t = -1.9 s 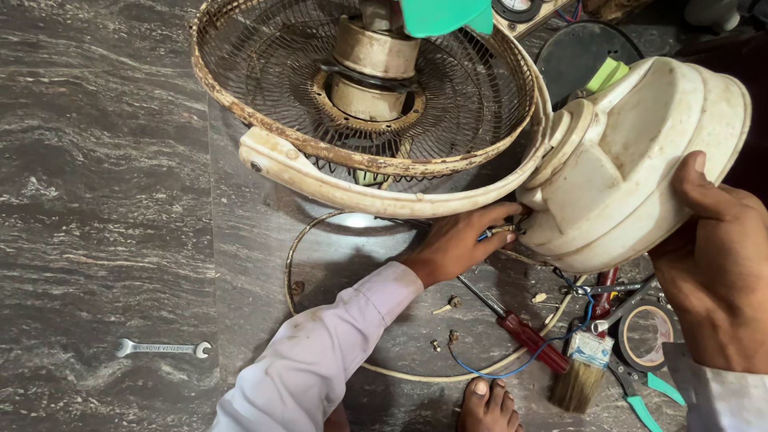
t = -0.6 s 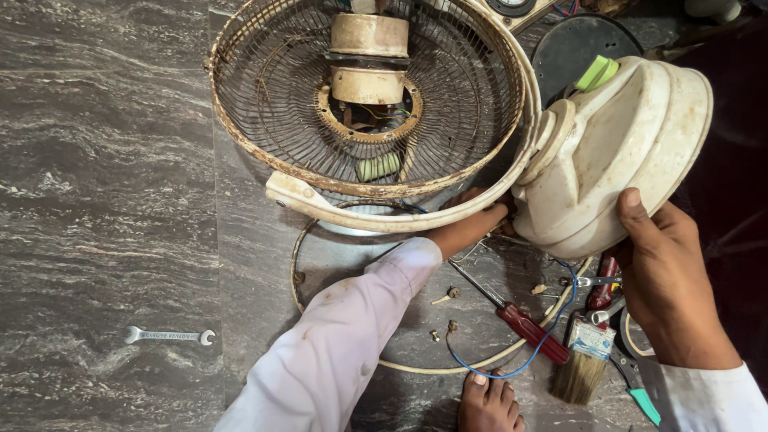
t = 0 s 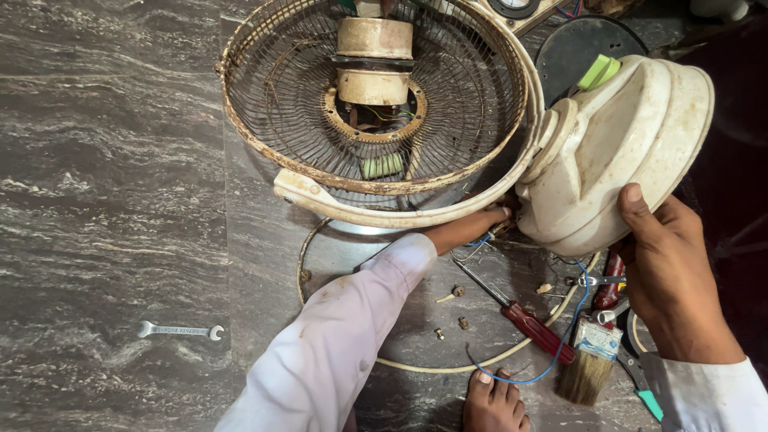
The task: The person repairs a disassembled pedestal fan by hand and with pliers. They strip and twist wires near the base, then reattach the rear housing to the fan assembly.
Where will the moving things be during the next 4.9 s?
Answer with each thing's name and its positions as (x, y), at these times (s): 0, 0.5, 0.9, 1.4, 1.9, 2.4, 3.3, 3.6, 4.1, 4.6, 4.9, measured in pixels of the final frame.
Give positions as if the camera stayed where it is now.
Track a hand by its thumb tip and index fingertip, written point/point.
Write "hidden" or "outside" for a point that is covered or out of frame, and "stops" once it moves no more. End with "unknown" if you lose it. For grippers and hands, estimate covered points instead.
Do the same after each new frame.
wire stripper pliers with green handles: (638, 382) (638, 382) (638, 382) (638, 382) (680, 387) (595, 355) (485, 276) (481, 288) (485, 277) (462, 270) (461, 290)
thin blue wire: (563, 343) (563, 343) (563, 343) (564, 340) (602, 332) stops
left hand: (508, 211)/(510, 205) (507, 224)/(508, 216) (509, 223)/(507, 221) (502, 212)/(503, 215) (509, 207)/(505, 216) (517, 205)/(524, 198) (517, 211)/(516, 207) (516, 211)/(514, 203) (518, 211)/(515, 203) (517, 210)/(512, 199) (515, 205)/(519, 195)
right hand: (633, 186)/(609, 179) (625, 191)/(604, 176) (616, 188)/(614, 170) (482, 288)/(487, 269) (646, 373)/(658, 372) (608, 352)/(607, 345) (475, 292)/(485, 265) (480, 304)/(468, 269) (474, 294)/(486, 251) (461, 260)/(470, 243) (455, 305)/(465, 282)

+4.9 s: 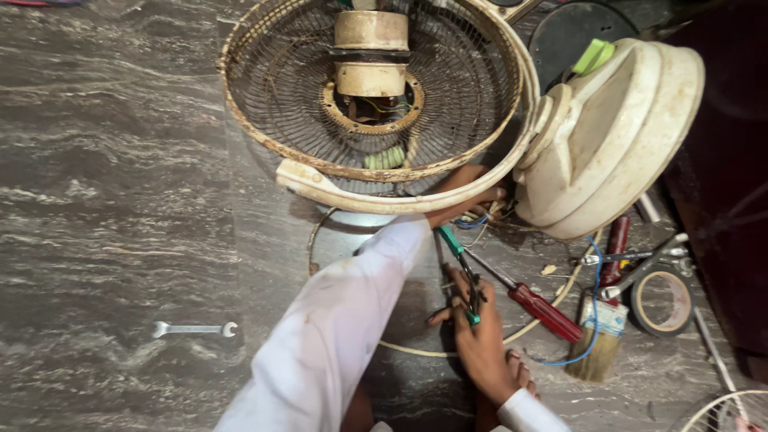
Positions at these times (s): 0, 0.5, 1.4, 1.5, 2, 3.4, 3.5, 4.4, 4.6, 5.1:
wire stripper pliers with green handles: (463, 270) (472, 246) (498, 238) (498, 236) (499, 237) (502, 233) (503, 233) (498, 252) stops
left hand: (506, 194)/(509, 185) (503, 194)/(502, 184) (506, 210)/(511, 195) (502, 208)/(509, 193) (502, 207)/(506, 196) (502, 203)/(507, 189) (502, 205)/(507, 191) (505, 200)/(514, 184) (501, 201)/(510, 184) (496, 211)/(499, 198)
right hand: (456, 293)/(464, 271) (442, 279)/(463, 218) (503, 257)/(476, 223) (503, 254)/(478, 219) (503, 252)/(484, 223) (512, 244)/(486, 221) (511, 242)/(485, 220) (499, 259)/(490, 234) (495, 259)/(487, 233) (487, 262)/(483, 242)

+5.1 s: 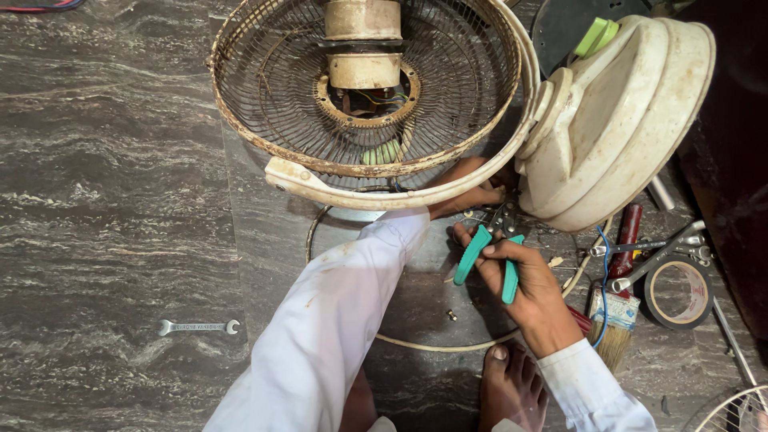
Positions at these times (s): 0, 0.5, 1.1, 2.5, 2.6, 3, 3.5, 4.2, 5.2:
wire stripper pliers with green handles: (494, 242) (499, 248) (501, 232) (496, 239) (498, 236) (500, 236) (500, 239) (498, 237) (500, 228)
left hand: (500, 200)/(503, 187) (502, 195)/(505, 183) (503, 194)/(504, 181) (503, 187)/(502, 186) (509, 184)/(506, 184) (509, 189)/(509, 187) (500, 193)/(498, 191) (510, 184)/(505, 188) (508, 182)/(503, 188)
right hand: (490, 254)/(487, 233) (500, 268)/(498, 241) (490, 268)/(474, 235) (500, 256)/(483, 216) (503, 251)/(484, 213) (505, 247)/(486, 212) (505, 250)/(481, 222) (504, 246)/(482, 214) (501, 231)/(491, 205)

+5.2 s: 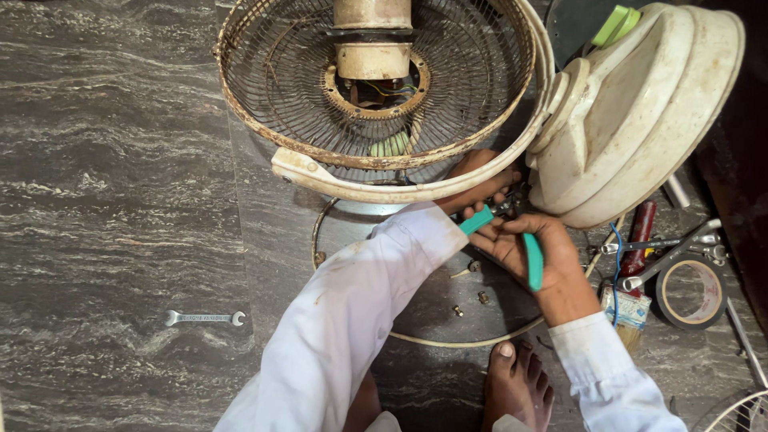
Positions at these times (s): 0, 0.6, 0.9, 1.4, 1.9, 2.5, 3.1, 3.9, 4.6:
wire stripper pliers with green handles: (508, 223) (513, 228) (515, 232) (519, 248) (507, 246) (525, 219) (508, 230) (563, 249) (488, 255)
left hand: (517, 176)/(511, 183) (519, 178)/(517, 181) (515, 182)/(512, 187) (520, 177)/(517, 180) (516, 185)/(523, 170) (518, 188)/(519, 178) (511, 206)/(528, 183) (523, 189)/(520, 164) (522, 193)/(517, 171)
right hand: (509, 226)/(499, 200) (516, 228)/(505, 202) (520, 230)/(509, 206) (520, 254)/(511, 225) (499, 245)/(501, 228) (513, 216)/(517, 202) (493, 229)/(489, 234) (554, 277)/(543, 246) (467, 279)/(472, 232)

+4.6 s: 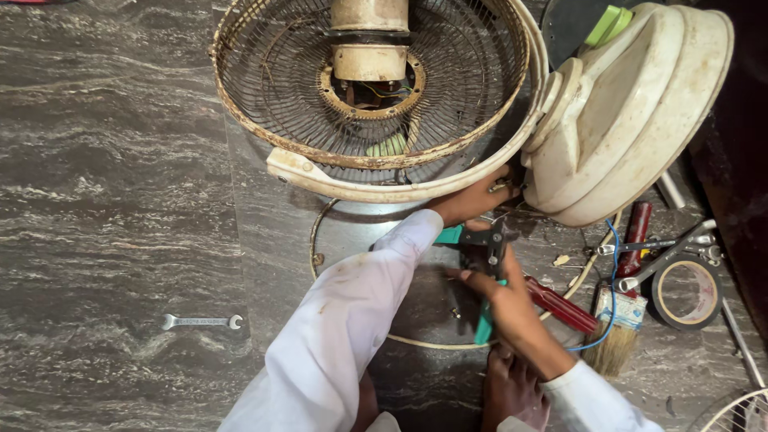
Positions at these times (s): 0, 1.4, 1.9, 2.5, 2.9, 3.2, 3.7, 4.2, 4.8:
wire stripper pliers with green handles: (486, 256) (500, 222) (497, 226) (498, 226) (501, 221) (502, 224) (499, 232) (513, 250) (502, 234)
left hand: (519, 193)/(514, 171) (505, 184)/(513, 181) (506, 185)/(512, 176) (506, 183)/(516, 175) (506, 179)/(513, 176) (507, 179)/(515, 175) (509, 178)/(507, 179) (511, 185)/(520, 176) (517, 189)/(524, 174)
right hand: (465, 279)/(470, 233) (508, 215)/(495, 200) (505, 220)/(494, 201) (505, 213)/(494, 198) (508, 208)/(497, 196) (507, 212)/(499, 198) (504, 216)/(501, 204) (508, 250)/(506, 229) (494, 230)/(497, 217)

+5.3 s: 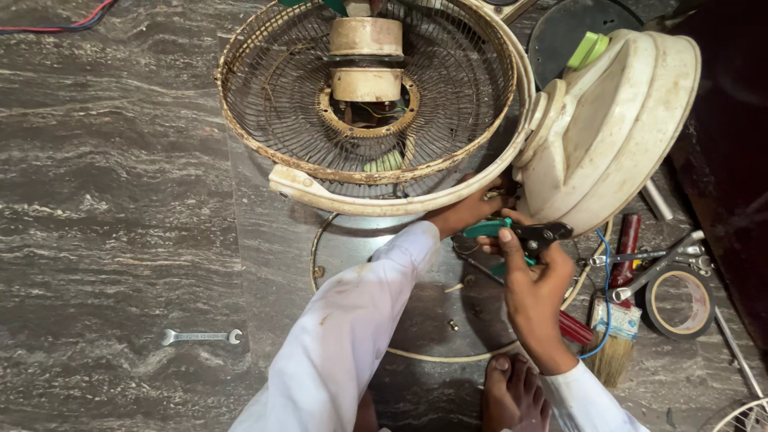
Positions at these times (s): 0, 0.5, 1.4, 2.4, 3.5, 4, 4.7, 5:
wire stripper pliers with green handles: (514, 238) (503, 227) (507, 228) (499, 234) (499, 251) (498, 245) (500, 239) (503, 242)
bundle of thin fan wires: (500, 204) (491, 213) (485, 221) (482, 221) (494, 215) stops
left hand: (512, 198)/(513, 180) (498, 220)/(505, 177) (487, 202)/(490, 185) (495, 211)/(496, 196) (501, 207)/(503, 188) (495, 204)/(501, 188) (495, 204)/(500, 187) (493, 204)/(496, 192)
right hand: (504, 230)/(504, 213) (490, 228)/(501, 201) (477, 256)/(513, 185) (480, 243)/(503, 196) (510, 255)/(469, 232) (511, 247)/(470, 225) (516, 233)/(479, 220) (518, 234)/(478, 222)

